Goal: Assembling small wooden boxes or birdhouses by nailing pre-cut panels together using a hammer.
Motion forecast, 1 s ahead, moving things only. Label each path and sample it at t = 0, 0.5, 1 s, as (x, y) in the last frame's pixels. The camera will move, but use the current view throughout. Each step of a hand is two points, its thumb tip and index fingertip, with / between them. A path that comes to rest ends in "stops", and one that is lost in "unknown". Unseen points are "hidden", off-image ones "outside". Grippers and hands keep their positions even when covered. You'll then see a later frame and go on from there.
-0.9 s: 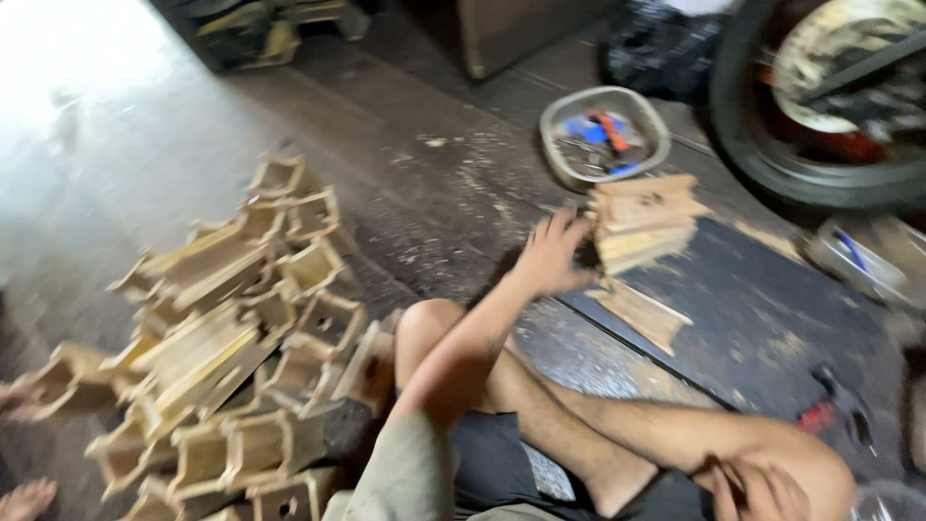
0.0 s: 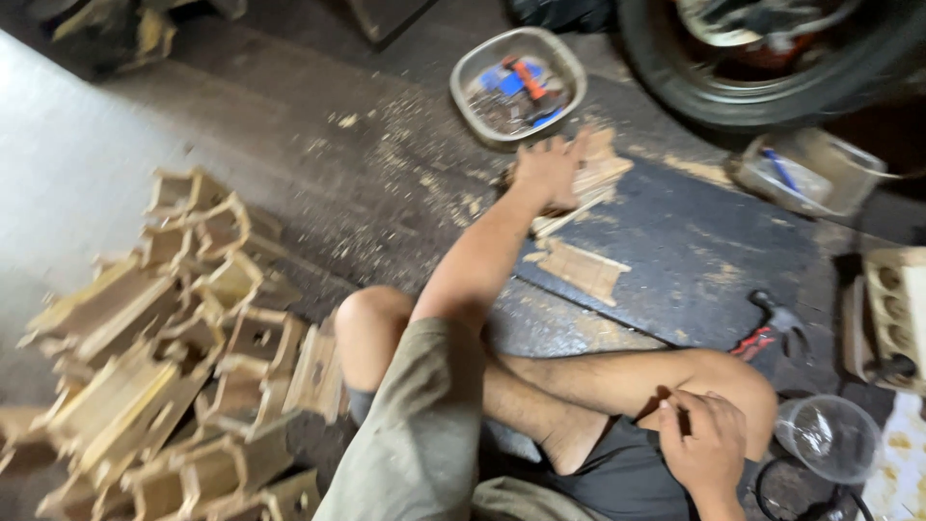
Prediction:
flat pre-cut wooden panel: (580, 271) (592, 273) (514, 279)
left hand: (577, 206)/(587, 127) (589, 287)/(611, 256) (513, 265)/(477, 218)
right hand: (667, 404)/(674, 395) (674, 392)/(682, 384) (625, 392)/(643, 364)

